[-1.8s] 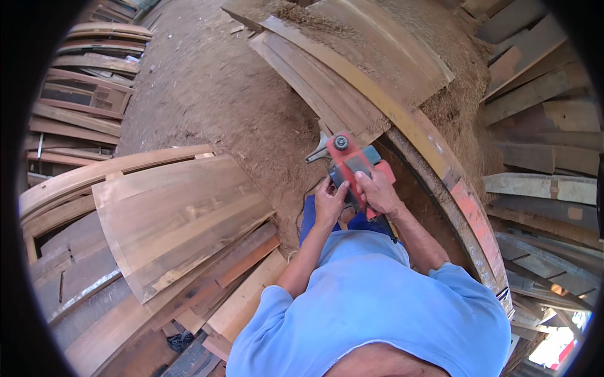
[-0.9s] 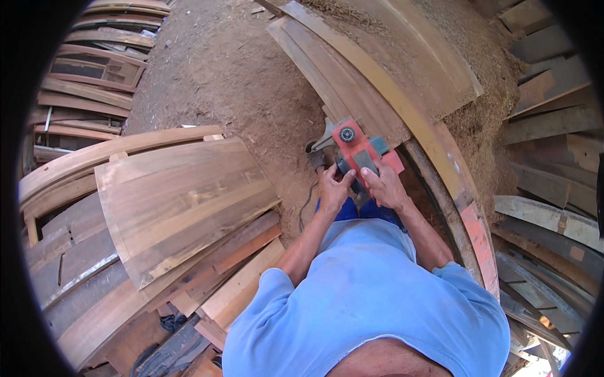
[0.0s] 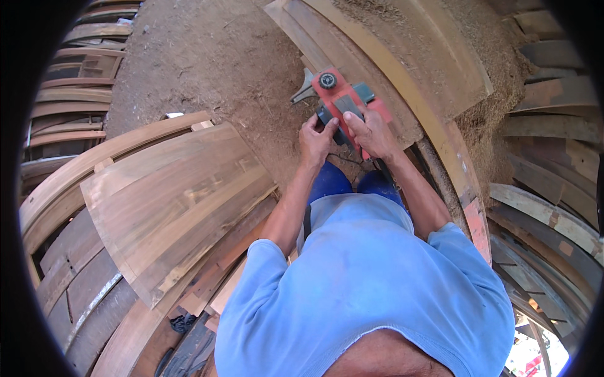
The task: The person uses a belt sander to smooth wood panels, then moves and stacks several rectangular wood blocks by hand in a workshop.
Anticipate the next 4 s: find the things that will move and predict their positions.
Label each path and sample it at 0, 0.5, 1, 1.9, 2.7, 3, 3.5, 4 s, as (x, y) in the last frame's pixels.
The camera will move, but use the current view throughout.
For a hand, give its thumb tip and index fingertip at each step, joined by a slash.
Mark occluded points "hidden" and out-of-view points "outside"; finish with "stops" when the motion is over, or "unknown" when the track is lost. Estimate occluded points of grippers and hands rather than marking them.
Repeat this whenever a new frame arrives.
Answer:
red electric planer: (346, 107) (324, 76) (302, 49) (250, 15) (355, 169) (390, 208) (396, 218) hidden
left hand: (336, 120)/(333, 115) (314, 89)/(313, 86) (294, 62)/(293, 60) (240, 26)/(243, 28) (316, 82)/(315, 87) (318, 73)/(315, 78) (301, 65)/(295, 71) (310, 65)/(315, 62)
right hand: (346, 114)/(352, 125) (320, 75)/(329, 90) (296, 47)/(308, 63) (235, 12)/(248, 21) (341, 163)/(348, 164) (388, 200)/(389, 201) (400, 211)/(400, 213) (382, 202)/(384, 204)

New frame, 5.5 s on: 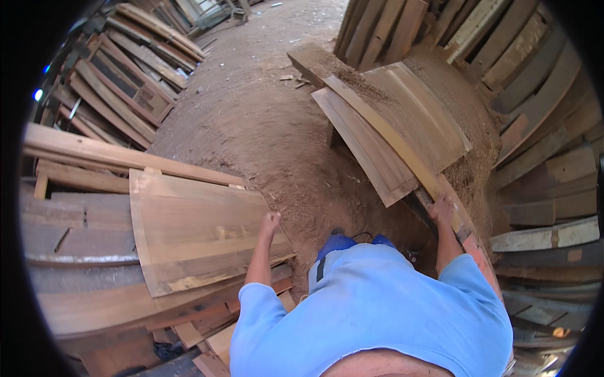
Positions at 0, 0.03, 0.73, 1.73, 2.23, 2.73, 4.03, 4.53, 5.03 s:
bunch of short rectangular wood blocks: hidden hidden hidden hidden (219, 371) (219, 371) (208, 365) (279, 281) (320, 216)
left hand: (279, 214)/(278, 218) (286, 221)/(284, 225) outside/(441, 337) outside (327, 246)/(319, 233) (232, 348)/(223, 360) (213, 354)/(200, 365) (262, 283)/(278, 271) (297, 208)/(315, 202)
right hand: (429, 204)/(443, 192) (431, 205)/(445, 192) (422, 203)/(435, 193) (420, 206)/(428, 200) (432, 203)/(437, 191) (381, 222)/(389, 223) (348, 222)/(351, 221) (357, 221)/(357, 218) (417, 180)/(418, 179)

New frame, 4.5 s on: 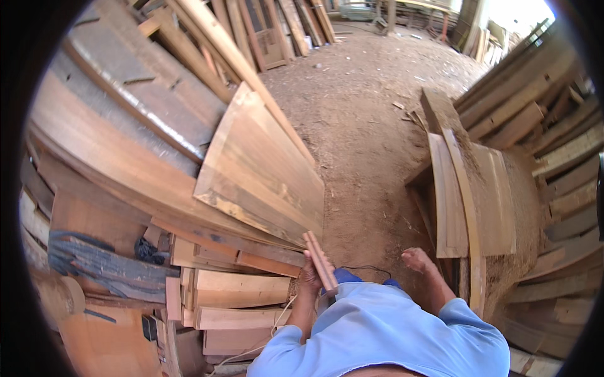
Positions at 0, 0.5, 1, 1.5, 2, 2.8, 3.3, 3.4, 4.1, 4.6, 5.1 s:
bunch of short rectangular wood blocks: (320, 261) (399, 227) (409, 188) (419, 180) (426, 187) (424, 152) (433, 182) (438, 203) (430, 265) (351, 255) (265, 282)
left hand: (302, 253)/(321, 252) (380, 211)/(393, 217) (395, 187)/(400, 189) (396, 179)/(415, 188) (415, 194)/(413, 196) (416, 150)/(413, 154) (421, 184)/(416, 187) (422, 208)/(416, 209) (416, 263)/(413, 260) (335, 247)/(334, 245) (260, 282)/(263, 279)
right hand: (404, 255)/(405, 253) (468, 251)/(468, 251) (472, 216)/(480, 218) (476, 215)/(482, 222) (474, 217)/(480, 222) (473, 219)/(479, 224) (474, 216)/(480, 222) (474, 214)/(479, 221) (459, 253)/(472, 243) (463, 260)/(475, 244) (430, 258)/(436, 257)

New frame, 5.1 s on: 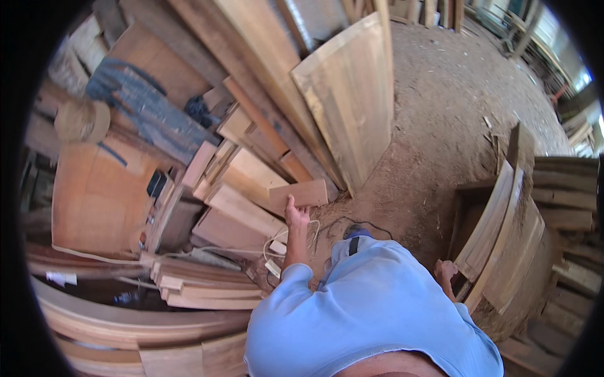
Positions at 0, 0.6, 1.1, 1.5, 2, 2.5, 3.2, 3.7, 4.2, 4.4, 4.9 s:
wide wooden panel: (506, 240) (506, 240) (506, 240) (506, 240) (506, 240) (494, 245) (496, 244) (489, 237) (499, 241) stops
bunch of short rectangular wood blocks: (298, 196) (210, 179) (210, 179) hidden hidden hidden hidden hidden hidden hidden hidden
left hand: (288, 196)/(291, 195) (224, 181)/(232, 183) (353, 219)/(350, 221) (388, 208)/(382, 203) (465, 216)/(476, 205) (485, 184)/(489, 169) (485, 185)/(490, 168) (490, 166)/(490, 153) (484, 175)/(480, 159) (485, 175)/(478, 165) (468, 185)/(456, 181)
right hand: (439, 264)/(444, 267) (423, 236)/(421, 241) (426, 271)/(426, 273) (452, 296)/(464, 301) (450, 300)/(461, 313) (448, 304)/(459, 311) (447, 305)/(458, 311) (444, 274)/(439, 281) (440, 286)/(436, 282) (441, 291)/(437, 286) (446, 275)/(442, 271)

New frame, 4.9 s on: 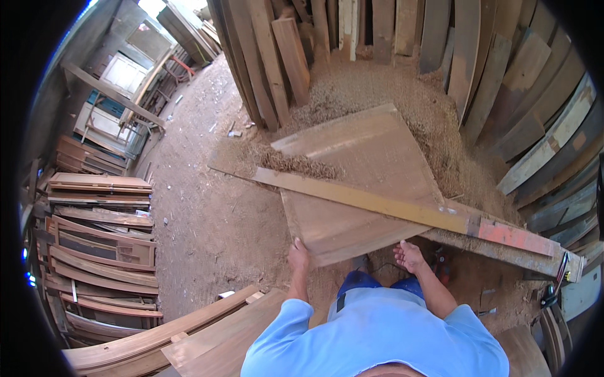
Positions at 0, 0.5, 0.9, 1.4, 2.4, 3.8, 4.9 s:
wide wooden panel: (357, 181) (357, 183) (372, 198) (376, 201) (369, 200) (339, 180) (346, 189)
left hand: (298, 238)/(297, 247) (297, 219)/(301, 227) (321, 246)/(325, 251) (302, 214)/(305, 217) (297, 221)/(299, 222) (274, 196)/(256, 192) (297, 226)/(300, 228)
right hand: (402, 240)/(398, 245) (402, 235)/(398, 239) (427, 237)/(425, 243) (419, 249)/(413, 252) (432, 253)/(419, 254) (401, 228)/(396, 233) (400, 225)/(394, 230)

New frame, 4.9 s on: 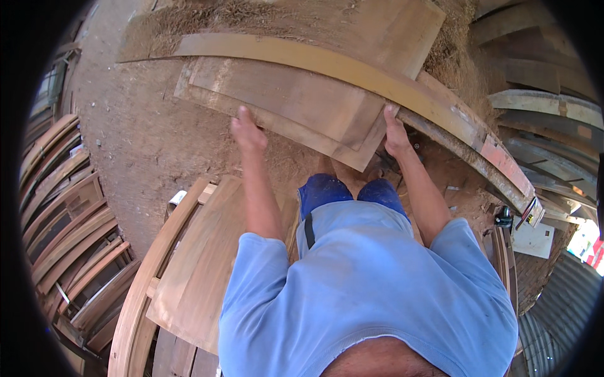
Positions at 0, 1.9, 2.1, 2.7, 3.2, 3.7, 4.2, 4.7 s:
wide wooden panel: (321, 52) (258, 55) (265, 56) (296, 57) stops
left hand: (243, 106)/(246, 107) (214, 85)/(215, 85) (179, 85)/(186, 86) (388, 169)/(383, 168) (321, 225)/(320, 224) (317, 320)/(316, 332) (331, 330)/(328, 336) (328, 331)/(323, 337)
right hand: (389, 108)/(375, 109) (327, 70)/(343, 41) (324, 70)/(339, 40) (316, 65)/(329, 36) (366, 97)/(354, 86) (370, 82)/(370, 72) (380, 61)/(385, 57) (373, 54)/(377, 50)

